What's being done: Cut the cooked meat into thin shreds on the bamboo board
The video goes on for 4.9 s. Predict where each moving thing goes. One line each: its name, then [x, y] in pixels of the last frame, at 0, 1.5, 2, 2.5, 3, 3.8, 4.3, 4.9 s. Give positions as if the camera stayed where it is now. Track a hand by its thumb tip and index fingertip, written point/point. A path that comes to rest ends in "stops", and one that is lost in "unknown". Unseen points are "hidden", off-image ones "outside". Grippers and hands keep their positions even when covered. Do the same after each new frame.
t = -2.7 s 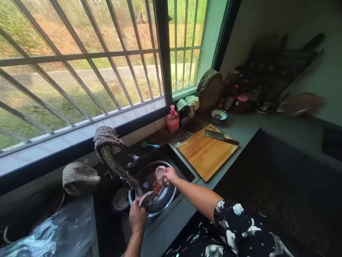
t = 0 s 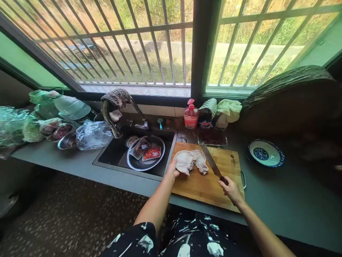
steel cleaver: [212, 163] [200, 159] [199, 156] [198, 152] [193, 144] [201, 159] [201, 156] [205, 164]
irregular piece of cooked meat: [199, 161] [200, 159] [199, 158] [199, 160] [198, 159] [199, 160] [197, 154] [196, 156]
left hand: [178, 158]/[182, 157] [195, 162]/[197, 157] [196, 162]/[196, 155] [197, 161]/[196, 156] [196, 160]/[196, 156] [197, 161]/[196, 155] [195, 160]/[196, 154] [201, 169]/[203, 165]
right hand: [219, 181]/[221, 184] [205, 173]/[206, 173] [205, 170]/[205, 170] [203, 163]/[204, 164] [199, 157]/[201, 158] [209, 174]/[210, 175] [208, 169]/[209, 171] [215, 176]/[216, 178]

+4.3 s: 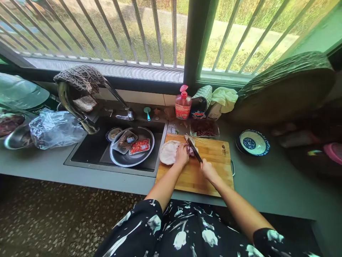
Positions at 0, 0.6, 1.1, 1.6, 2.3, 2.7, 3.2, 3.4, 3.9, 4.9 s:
steel cleaver: [194, 151] [199, 158] [197, 153] [195, 152] [196, 156] [190, 155] [190, 158] [185, 146] [189, 150] [193, 153]
irregular piece of cooked meat: [190, 148] [188, 149] [188, 150] [189, 151] [190, 157] [189, 155] [188, 154] [187, 152] [187, 155] hidden
left hand: [188, 154]/[189, 148] [194, 162]/[195, 158] [194, 162]/[196, 159] [193, 163]/[195, 161] [184, 162]/[187, 157] [186, 164]/[186, 160] [185, 162]/[187, 160] stops
right hand: [201, 162]/[202, 164] [208, 169]/[209, 170] [205, 167]/[206, 168] [204, 164]/[206, 165] [200, 169]/[200, 169] [193, 168]/[194, 168] [193, 171]/[194, 171] [190, 162]/[191, 161] [191, 164]/[192, 165] [197, 166]/[198, 166]

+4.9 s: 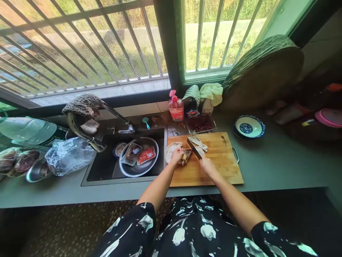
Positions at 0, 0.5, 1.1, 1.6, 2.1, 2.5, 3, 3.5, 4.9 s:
steel cleaver: [195, 149] [198, 154] [200, 150] [202, 153] [196, 157] [198, 161] [199, 166] [195, 154] [193, 154]
irregular piece of cooked meat: hidden hidden [180, 154] [193, 159] [196, 160] [196, 160] [196, 161] [191, 162] [204, 155]
rounded slab of cooked meat: [172, 151] [172, 151] [172, 151] [172, 151] [172, 151] [172, 151] [172, 151] [172, 151] [183, 164]
right hand: [201, 160]/[202, 160] [204, 166]/[204, 164] [205, 159]/[207, 159] [209, 165]/[211, 164] [205, 168]/[206, 165] [204, 175]/[205, 176] [203, 175]/[204, 175] [202, 166]/[203, 166] [200, 165]/[201, 165]

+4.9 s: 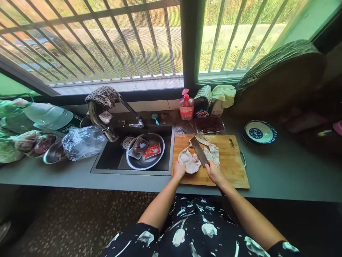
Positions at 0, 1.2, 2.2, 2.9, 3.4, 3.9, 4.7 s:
steel cleaver: [200, 153] [195, 159] [184, 155] [177, 147] [177, 144] [177, 144] [193, 167]
left hand: [186, 165]/[181, 162] [190, 161]/[187, 153] [185, 162]/[184, 156] [183, 164]/[184, 158] [181, 159]/[178, 156] [179, 159]/[178, 158] [187, 168]/[186, 162]
right hand: [207, 164]/[207, 164] [205, 172]/[206, 173] [191, 165]/[192, 164] [184, 155]/[185, 155] [184, 153]/[186, 152] [184, 153]/[185, 152] [203, 177]/[203, 177]

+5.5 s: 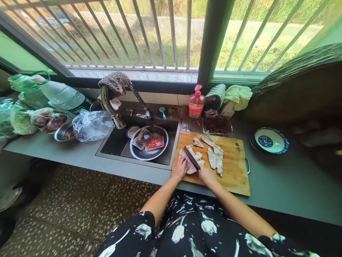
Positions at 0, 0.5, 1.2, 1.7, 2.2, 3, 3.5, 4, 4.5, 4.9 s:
steel cleaver: [192, 158] [201, 159] [203, 164] [201, 163] [194, 161] [182, 160] [180, 154] [178, 147] [186, 163] [187, 166]
left hand: [187, 168]/[188, 161] [195, 163]/[197, 160] [198, 163]/[199, 160] [197, 163]/[198, 161] [187, 162]/[189, 159] [183, 166]/[183, 162] [183, 165]/[183, 164] [181, 166]/[182, 163] [183, 169]/[184, 166] [185, 171]/[184, 166]
right hand: [199, 171]/[200, 170] [209, 170]/[210, 171] [208, 172]/[210, 172] [208, 174]/[209, 175] unknown

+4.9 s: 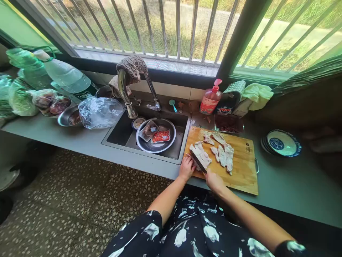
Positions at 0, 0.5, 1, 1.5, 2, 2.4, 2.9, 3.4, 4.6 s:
steel cleaver: [198, 162] [202, 161] [241, 161] [222, 159] [233, 163] [236, 169] [258, 170] [252, 163] [244, 161]
irregular piece of cooked meat: [225, 155] [225, 155] [225, 155] [215, 153] [210, 150] stops
rounded slab of cooked meat: [199, 156] [199, 156] [201, 151] [209, 145] [202, 141] stops
small chunk of cooked meat: hidden hidden hidden hidden hidden [207, 144] [236, 157] [231, 161] [235, 164]
left hand: [195, 166]/[195, 162] [196, 168]/[195, 160] [207, 154]/[200, 144] [213, 147]/[208, 136] [203, 144]/[202, 138] [209, 146]/[208, 146] [241, 160]/[234, 155] [235, 164]/[230, 159] [235, 164]/[233, 164]
right hand: [206, 174]/[208, 174] [211, 174]/[212, 173] [244, 174]/[245, 175] [223, 173]/[223, 172] [235, 178]/[234, 178] [237, 183]/[235, 183] [263, 185]/[260, 185] [261, 179]/[257, 176] [251, 176]/[251, 176]

